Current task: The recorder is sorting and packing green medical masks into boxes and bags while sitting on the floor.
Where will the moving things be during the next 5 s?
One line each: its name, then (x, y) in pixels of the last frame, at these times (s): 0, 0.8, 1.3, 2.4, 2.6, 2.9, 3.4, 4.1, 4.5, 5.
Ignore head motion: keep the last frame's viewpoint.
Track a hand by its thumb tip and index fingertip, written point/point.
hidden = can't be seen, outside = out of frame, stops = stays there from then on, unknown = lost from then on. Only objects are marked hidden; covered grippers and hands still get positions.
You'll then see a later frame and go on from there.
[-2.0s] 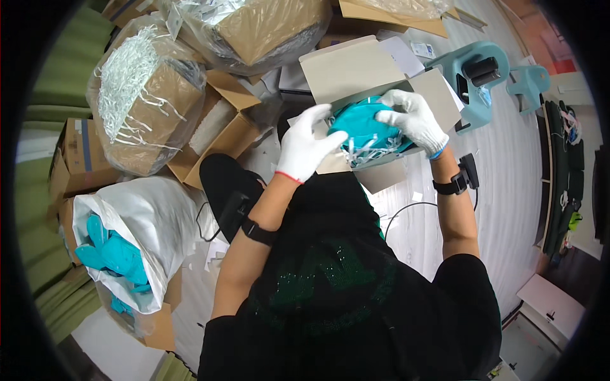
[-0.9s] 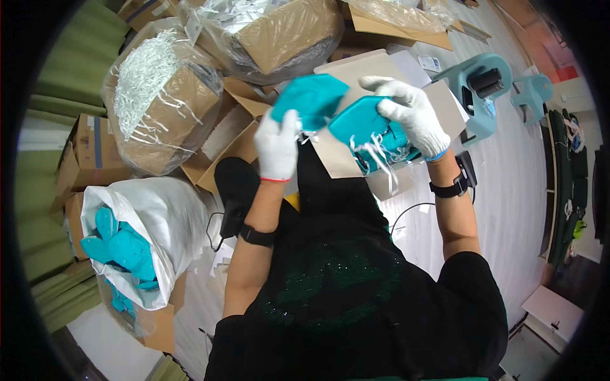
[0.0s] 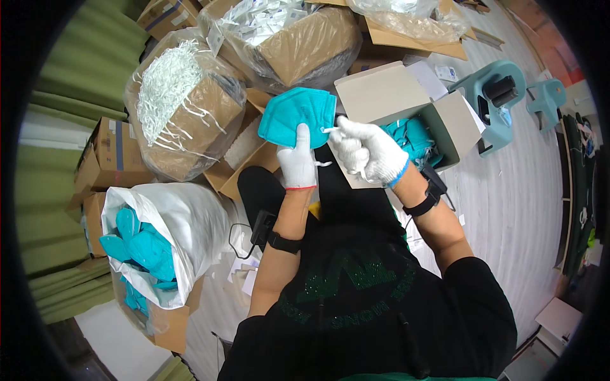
stack of teal masks: (297, 117) (280, 155) (308, 113) (239, 148) (259, 194) (132, 235) (129, 225) stops
bunch of white elastic straps: (331, 143) (372, 78) (311, 159) (274, 99) (271, 93) (289, 105) (264, 118) (301, 108) (293, 134) (365, 277)
left hand: (302, 125)/(299, 116) (290, 168)/(302, 177) (267, 150)/(290, 148) (243, 157)/(238, 150) (258, 206)/(251, 196) (132, 250)/(131, 249) (221, 164)/(204, 145) (271, 139)/(282, 150) (298, 161)/(302, 166) (330, 306)/(329, 300)
right hand: (342, 121)/(339, 135) (377, 48)/(369, 51) (320, 122)/(318, 110) (243, 117)/(248, 129) (270, 91)/(273, 93) (286, 61)/(281, 73) (256, 66)/(256, 82) (312, 56)/(300, 73) (295, 147)/(309, 148) (377, 284)/(381, 272)

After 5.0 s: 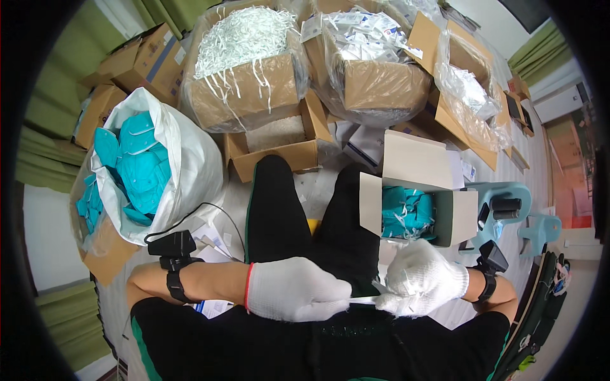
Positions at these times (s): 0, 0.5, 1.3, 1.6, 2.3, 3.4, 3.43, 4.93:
bunch of white elastic straps: (374, 299) (380, 303) (367, 194) (371, 235) (426, 201) (390, 188) (386, 183) (438, 191)
left hand: (332, 315)/(331, 310) (336, 310)/(320, 310) (361, 200)/(349, 221) (360, 248)/(355, 248) (359, 167)/(369, 171) (376, 193)/(374, 203) (374, 190)/(373, 201) (299, 174)/(311, 179)
right hand: (383, 308)/(386, 301) (392, 301)/(413, 297) (359, 219)/(362, 215) (366, 261)/(376, 252) (469, 139)/(471, 166) (398, 174)/(395, 177) (395, 181)/(393, 181) (469, 145)/(468, 166)

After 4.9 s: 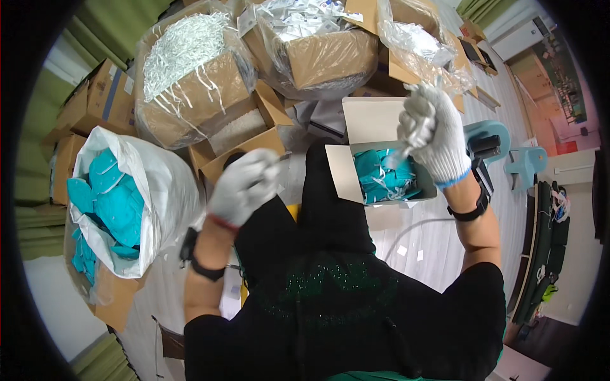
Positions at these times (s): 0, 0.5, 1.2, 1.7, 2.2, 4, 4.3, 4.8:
stack of teal masks: hidden hidden hidden hidden hidden hidden (379, 172) (395, 170)
bunch of white elastic straps: (405, 145) (377, 153) (351, 168) (377, 237) (364, 190) hidden hidden hidden
left hand: (260, 164)/(274, 166) (357, 161)/(366, 161) (353, 187)/(345, 203) (300, 244)/(291, 251) (227, 145)/(239, 147) (221, 145)/(228, 145) (251, 165)/(255, 167) (339, 165)/(332, 136)
right hand: (425, 91)/(430, 112) (393, 89)/(402, 116) (351, 162)/(360, 163) (378, 246)/(379, 237) (377, 164)/(369, 175) (383, 182)/(379, 186) (379, 163)/(385, 165) (408, 162)/(407, 164)

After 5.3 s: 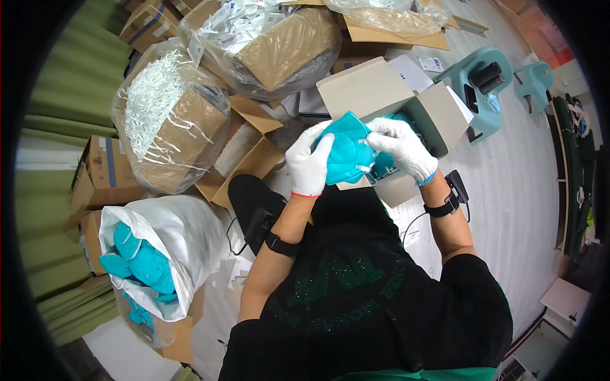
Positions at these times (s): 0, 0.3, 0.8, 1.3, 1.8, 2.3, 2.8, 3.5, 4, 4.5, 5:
stack of teal masks: (345, 149) (340, 132) (287, 149) (315, 161) (311, 131) (274, 116) (288, 124) (290, 134) (262, 179) (268, 152) (237, 145)
bunch of white elastic straps: (365, 166) (360, 144) (309, 153) (332, 184) (325, 169) (314, 150) (309, 161) (317, 105) (337, 75) (322, 208) (288, 170)
left hand: (332, 135)/(331, 124) (307, 138)/(309, 125) (265, 134)/(262, 130) (317, 127)/(315, 121) (321, 137)/(315, 118) (267, 124)/(276, 120) (290, 127)/(285, 120) (295, 127)/(293, 122) (265, 182)/(263, 171) (275, 162)/(299, 181) (227, 147)/(233, 153)
right hand: (370, 137)/(365, 138) (375, 124)/(372, 123) (411, 95)/(407, 86) (340, 142)/(333, 139) (315, 105)/(313, 87) (321, 155)/(311, 159) (308, 143)/(304, 143) (329, 75)/(323, 74) (354, 42)/(345, 48) (285, 139)/(279, 138) (266, 142)/(263, 151)

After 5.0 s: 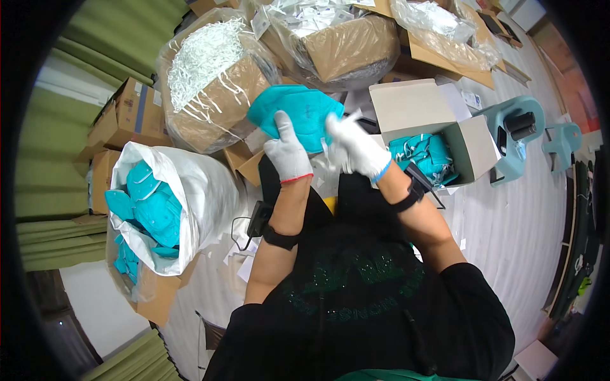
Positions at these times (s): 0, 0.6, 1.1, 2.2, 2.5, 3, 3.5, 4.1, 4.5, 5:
stack of teal masks: (296, 114) (284, 114) (283, 118) (313, 135) (331, 188) (132, 197) (142, 197) stops
bunch of white elastic straps: (338, 152) (321, 140) (324, 163) (329, 113) (357, 80) (397, 126) (360, 109) (365, 108) (369, 107) (380, 113)
left hand: (284, 114)/(285, 124) (260, 112)/(267, 108) (254, 116)/(263, 113) (304, 117)/(308, 119) (300, 156)/(312, 162) (121, 214)/(127, 215) (263, 152)/(260, 138) (345, 119)/(356, 126) (354, 120)/(363, 130) (365, 146)/(363, 149)
right hand: (326, 120)/(319, 128) (334, 95)/(321, 100) (313, 144)/(307, 137) (322, 103)/(330, 117) (355, 72)/(355, 78) (402, 101)/(393, 108) (372, 60)/(364, 79) (378, 61)/(373, 76) (385, 69)/(374, 82) (393, 74)/(379, 81)

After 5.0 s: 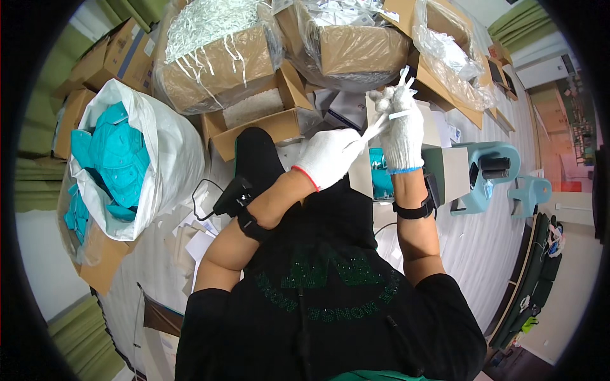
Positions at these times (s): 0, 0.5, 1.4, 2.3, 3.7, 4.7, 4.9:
bunch of white elastic straps: (383, 118) (357, 178) (423, 153) (396, 134) (372, 162) (245, 117) (175, 60)
left hand: (361, 144)/(357, 147) (344, 192)/(348, 187) (330, 131)/(338, 133) (375, 140)/(382, 150) (246, 91)/(248, 98) (255, 112)/(255, 119) (217, 34)/(225, 42)
right hand: (406, 87)/(391, 89) (344, 195)/(349, 193) (461, 96)/(463, 128) (423, 90)/(420, 112) (374, 156)/(370, 159) (330, 175)/(324, 177) (354, 178)/(346, 181)

